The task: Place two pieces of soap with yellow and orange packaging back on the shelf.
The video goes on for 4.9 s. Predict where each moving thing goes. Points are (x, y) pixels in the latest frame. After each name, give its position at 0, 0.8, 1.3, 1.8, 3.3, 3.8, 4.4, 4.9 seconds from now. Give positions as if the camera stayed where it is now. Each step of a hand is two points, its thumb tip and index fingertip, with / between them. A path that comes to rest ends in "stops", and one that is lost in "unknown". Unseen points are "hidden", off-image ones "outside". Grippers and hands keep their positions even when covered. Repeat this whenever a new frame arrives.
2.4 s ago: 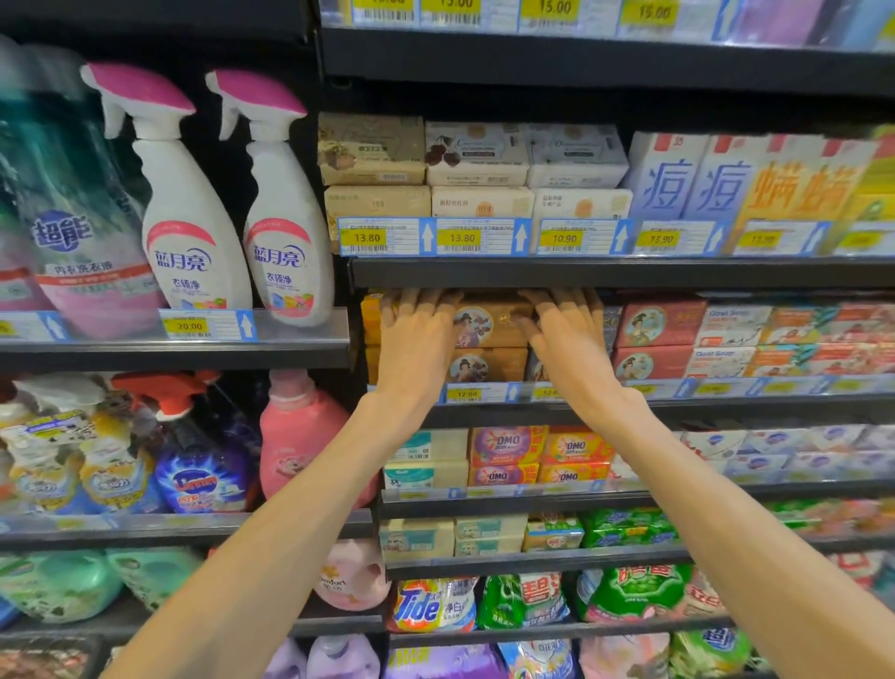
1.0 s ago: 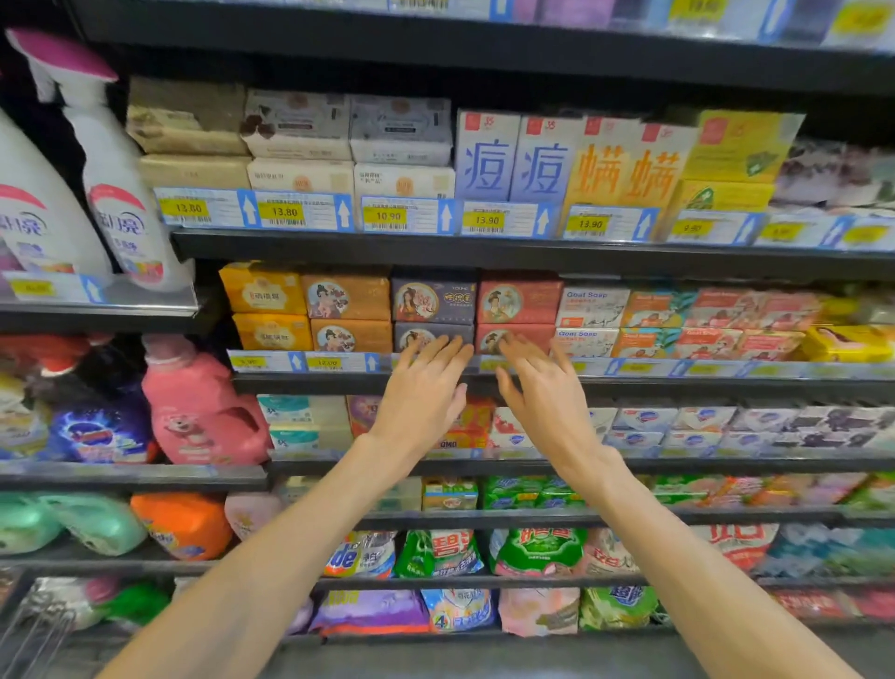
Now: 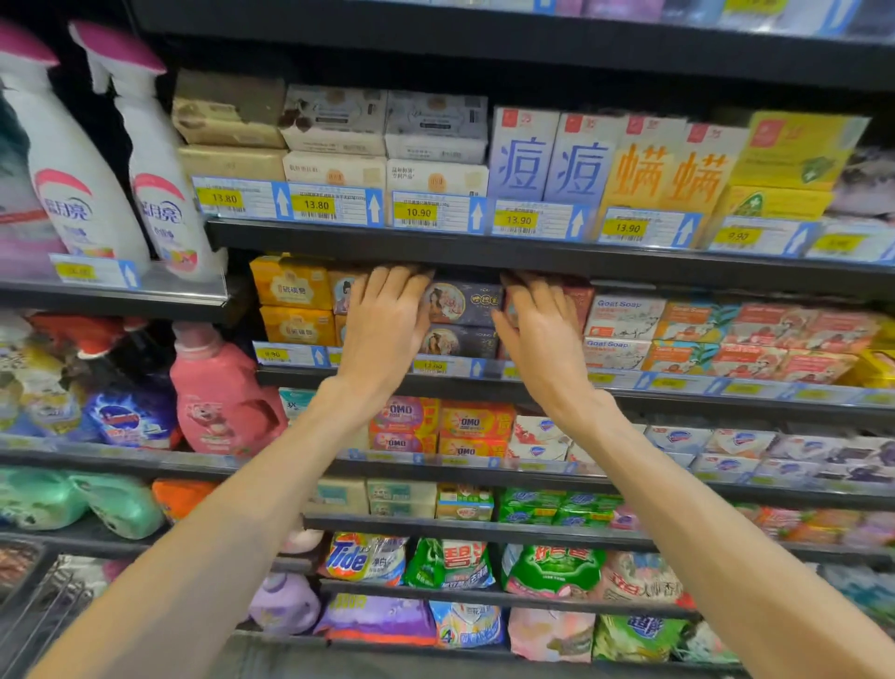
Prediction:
red soap box: (578, 305) (578, 305) (578, 305) (578, 305) (548, 310) (537, 308) stops
left hand: (422, 298)/(423, 274) (421, 292)/(419, 273) (434, 333)/(421, 270) (421, 302)/(419, 273) (507, 308)/(515, 281) (592, 399)/(624, 368) (630, 390)/(635, 356) (604, 317)/(611, 293)
right hand: (502, 312)/(514, 285) (490, 294)/(499, 273) (489, 294)/(497, 271) (491, 296)/(505, 282) (595, 307)/(598, 284) (687, 383)/(684, 362) (694, 383)/(682, 362) (672, 320)/(673, 295)

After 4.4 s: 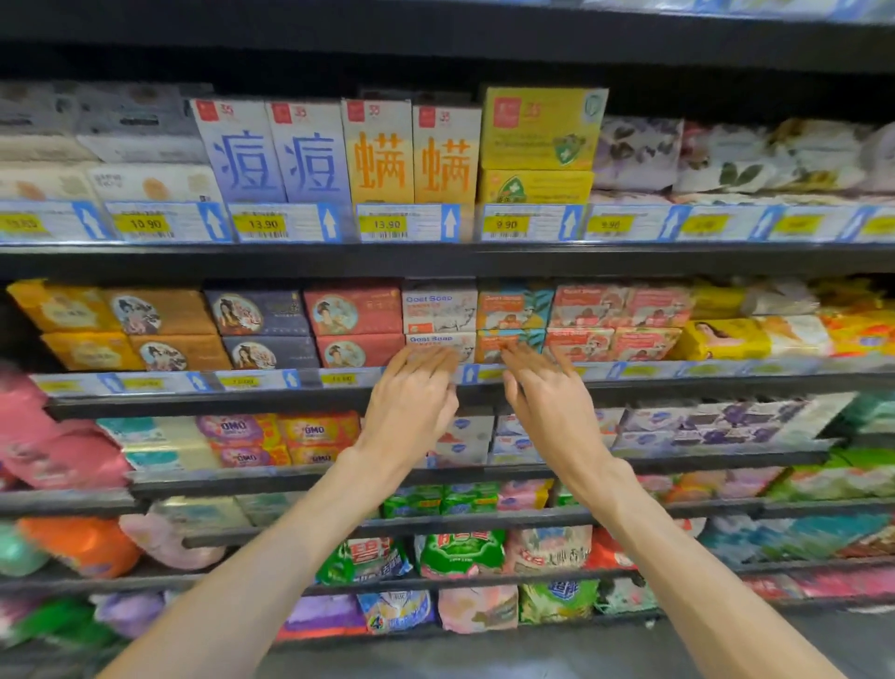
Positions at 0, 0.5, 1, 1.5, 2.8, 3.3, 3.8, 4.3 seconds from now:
left hand: (446, 388)/(453, 350) (401, 316)/(408, 290) (409, 307)/(409, 285) (425, 316)/(432, 290) (506, 325)/(503, 295) (596, 396)/(601, 362) (605, 375)/(589, 350) (567, 318)/(569, 296)
right hand: (512, 374)/(507, 351) (476, 313)/(480, 285) (469, 298)/(472, 274) (508, 304)/(513, 278) (559, 313)/(577, 302) (642, 383)/(651, 358) (657, 373)/(653, 353) (648, 316)/(648, 299)

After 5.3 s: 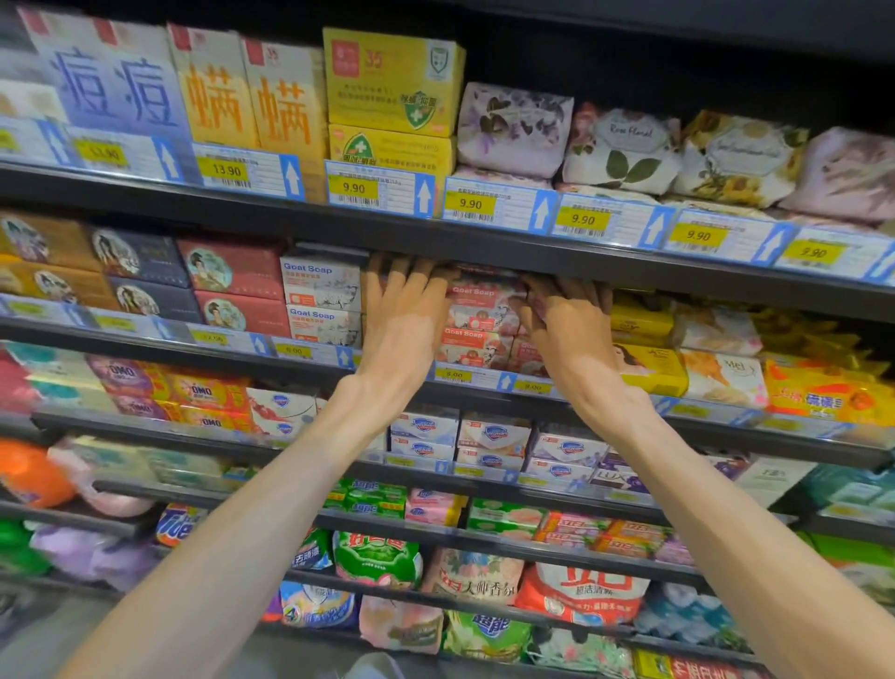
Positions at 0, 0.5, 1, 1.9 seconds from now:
left hand: (435, 302)/(436, 288) (524, 304)/(523, 283) (521, 299)/(520, 299) (531, 307)/(525, 293)
right hand: (521, 301)/(525, 278) (607, 314)/(625, 325) (609, 311)/(621, 333) (607, 317)/(616, 327)

